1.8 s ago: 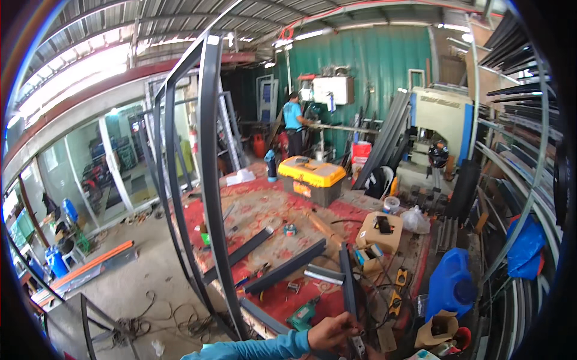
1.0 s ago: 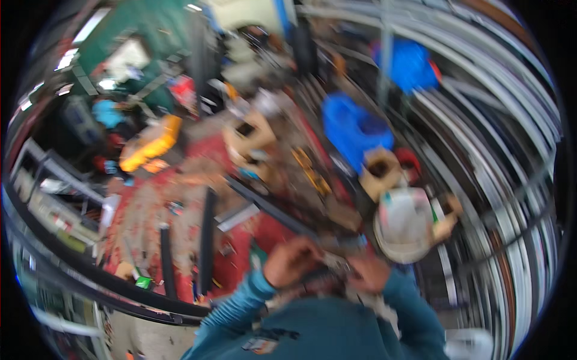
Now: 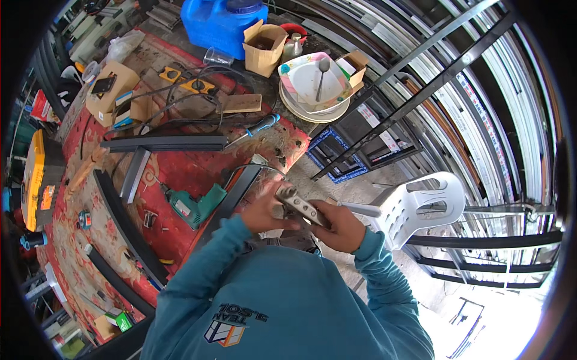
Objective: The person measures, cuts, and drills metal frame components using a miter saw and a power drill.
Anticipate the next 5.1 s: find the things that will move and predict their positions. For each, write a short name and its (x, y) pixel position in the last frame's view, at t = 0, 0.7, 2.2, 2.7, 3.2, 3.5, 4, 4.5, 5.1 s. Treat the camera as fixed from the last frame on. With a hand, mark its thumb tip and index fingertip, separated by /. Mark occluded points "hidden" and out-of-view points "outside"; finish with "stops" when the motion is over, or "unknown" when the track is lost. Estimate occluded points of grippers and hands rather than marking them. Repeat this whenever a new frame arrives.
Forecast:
hand rivet gun: (304, 209) (330, 177) (295, 180) (293, 168) (284, 150) (291, 160) (307, 167) (335, 196) (259, 137)
dark gray frame profile with orange tape: (227, 205) (227, 205) (227, 205) (227, 205) (227, 205) (227, 205) (227, 205) (218, 236) (214, 231)
left hand: (297, 215)/(295, 199) (337, 210)/(328, 208) (309, 224)/(296, 208) (315, 203)/(298, 200) (294, 186)/(305, 188) (329, 195)/(297, 194) (307, 213)/(284, 203) (205, 252)/(181, 243) (197, 254)/(183, 245)
right hand: (315, 226)/(311, 207) (334, 191)/(340, 163) (276, 176)/(277, 166) (278, 183)/(283, 177) (283, 162)/(283, 162) (280, 174)/(283, 174) (300, 178)/(294, 167) (346, 206)/(346, 202) (218, 187)/(210, 172)

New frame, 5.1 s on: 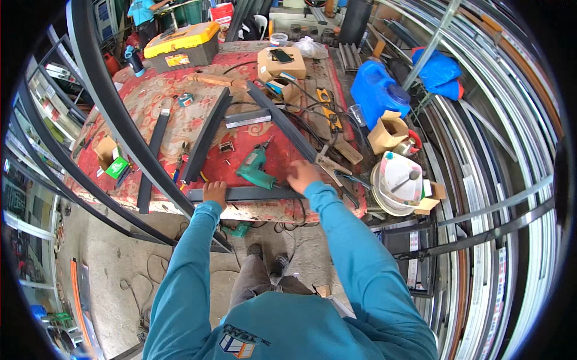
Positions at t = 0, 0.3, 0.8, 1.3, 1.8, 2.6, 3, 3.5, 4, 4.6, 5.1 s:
dark gray frame profile with orange tape: (257, 193) (256, 195) (262, 205) (196, 271) (135, 166) (149, 151) (134, 166) (134, 166) (134, 166) hidden hidden
green power drill: (254, 167) (250, 164) (279, 143) (331, 195) (253, 180) (240, 166) (235, 157) (228, 166) hidden hidden hidden
left hand: (220, 201)/(221, 185) (220, 199)/(222, 186) (239, 220)/(239, 199) (173, 314)/(160, 299) (142, 219)/(131, 214) (154, 182)/(145, 177) (198, 336)/(198, 339) (188, 355)/(190, 358) (157, 341)/(162, 345) (119, 333)/(125, 336) (100, 353)/(105, 356)
right hand: (288, 176)/(292, 164) (249, 184)/(268, 159) (280, 172)/(294, 135) (327, 236)/(358, 194) (263, 203)/(282, 172) (250, 187)/(264, 158) (249, 173)/(262, 145) (211, 275)/(210, 268) (164, 260)/(167, 259) (77, 280)/(77, 279) (80, 296)/(80, 295)

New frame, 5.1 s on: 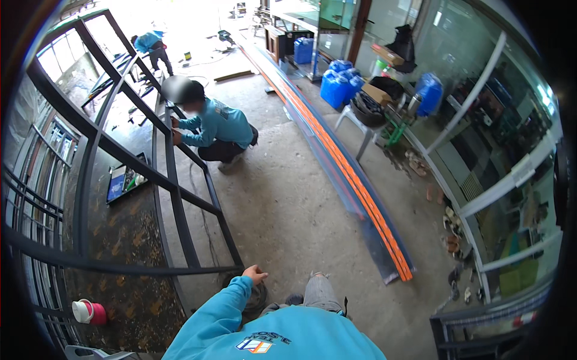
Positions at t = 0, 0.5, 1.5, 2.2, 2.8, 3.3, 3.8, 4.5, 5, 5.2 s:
left hand: (266, 275)/(259, 274) (261, 209)/(255, 214) (247, 100)/(244, 105) (202, 71)/(201, 73) (187, 69)/(186, 70) (178, 54)/(177, 55) (183, 45)/(182, 46) (188, 33)/(187, 34) (212, 35)/(213, 35) (221, 40)/(221, 41)
right hand: (349, 323)/(350, 323) (349, 180)/(348, 181) (291, 82)/(292, 83) (248, 66)/(251, 68) (199, 46)/(199, 47) (214, 49)/(215, 50) (205, 40)/(206, 41) (211, 37)/(212, 38) (224, 34)/(226, 34) (224, 33)/(226, 33)

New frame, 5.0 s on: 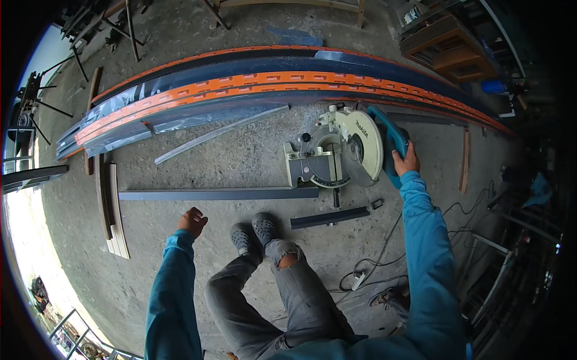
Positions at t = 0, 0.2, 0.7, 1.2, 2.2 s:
long silver aluminum angle strip: (221, 131) (221, 131) (225, 129) (240, 152) (289, 159)
left hand: (205, 220)/(198, 216) (216, 168)/(212, 164) (219, 132)/(218, 123) (209, 160)/(206, 155) (281, 157)/(275, 152)
right hand: (394, 150)/(407, 140) (401, 148)/(410, 138) (402, 146)/(419, 139) (398, 140)/(420, 133) (397, 151)/(411, 147)

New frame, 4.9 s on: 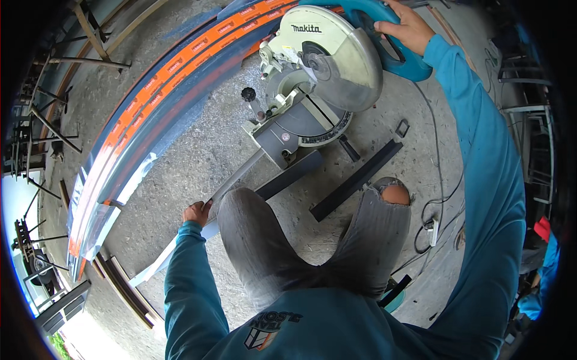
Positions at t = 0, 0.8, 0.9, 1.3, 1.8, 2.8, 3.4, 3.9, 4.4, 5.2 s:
long silver aluminum angle strip: (209, 203) (270, 140) (273, 139) (252, 137) hidden hidden hidden (245, 131) (238, 164) (242, 136)
Makita miter saw: (326, 61) (316, 64) (323, 66) (329, 45) (337, 42) (357, 49) (364, 49) (366, 55) (338, 66) (331, 82)
left hand: (211, 202)/(203, 210) (240, 151)/(226, 161) (236, 149)/(224, 159) (233, 147)/(223, 144) (231, 140)/(226, 136) (226, 143)/(222, 146) (218, 143)/(215, 144) (230, 140)/(223, 138) (257, 140)/(248, 131) (229, 145)/(226, 137)
right hand: (377, 25)/(377, 15) (324, 6)/outside (332, 7)/outside (355, 22)/(353, 14) (360, 26)/(359, 20) (384, 44)/(384, 42) (393, 54)/(393, 54) (396, 48)/(395, 50) (385, 13)/(373, 33) (356, 95)/(363, 90)

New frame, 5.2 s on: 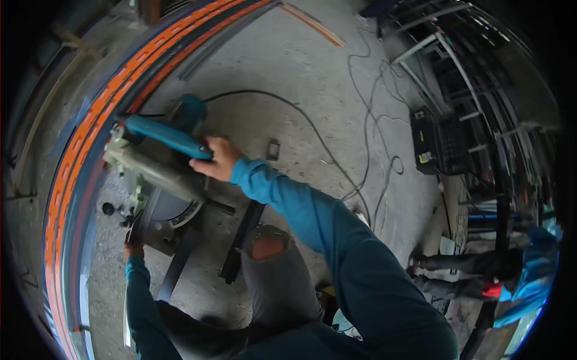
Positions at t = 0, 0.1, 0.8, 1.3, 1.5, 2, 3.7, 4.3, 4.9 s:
long silver aluminum angle strip: (133, 234) (147, 221) (143, 210) (133, 216) (159, 216) (153, 230) (161, 245) (161, 245) hidden
Makita miter saw: (158, 171) (191, 163) (204, 165) (182, 165) (191, 155) (165, 132) (165, 132) (165, 132) hidden
small cut aluminum angle piece: hidden hidden hidden hidden hidden (187, 155) hidden (496, 103) (445, 10)
left hand: (140, 235)/(136, 228) (150, 228)/(143, 229) (150, 216)/(145, 223) (133, 232)/(128, 223) (162, 233)/(150, 226) (154, 240)/(148, 237) (393, 322)/(397, 311) (489, 87)/(488, 96) (440, 2)/(440, 5)
right hand: (195, 164)/(203, 153) (214, 159)/(223, 150) (221, 164)/(227, 154) (204, 162)/(213, 154) (180, 119)/(197, 112) (197, 160)/(186, 151) (422, 304)/(417, 297) (500, 106)/(492, 101) (447, 13)/(446, 13)

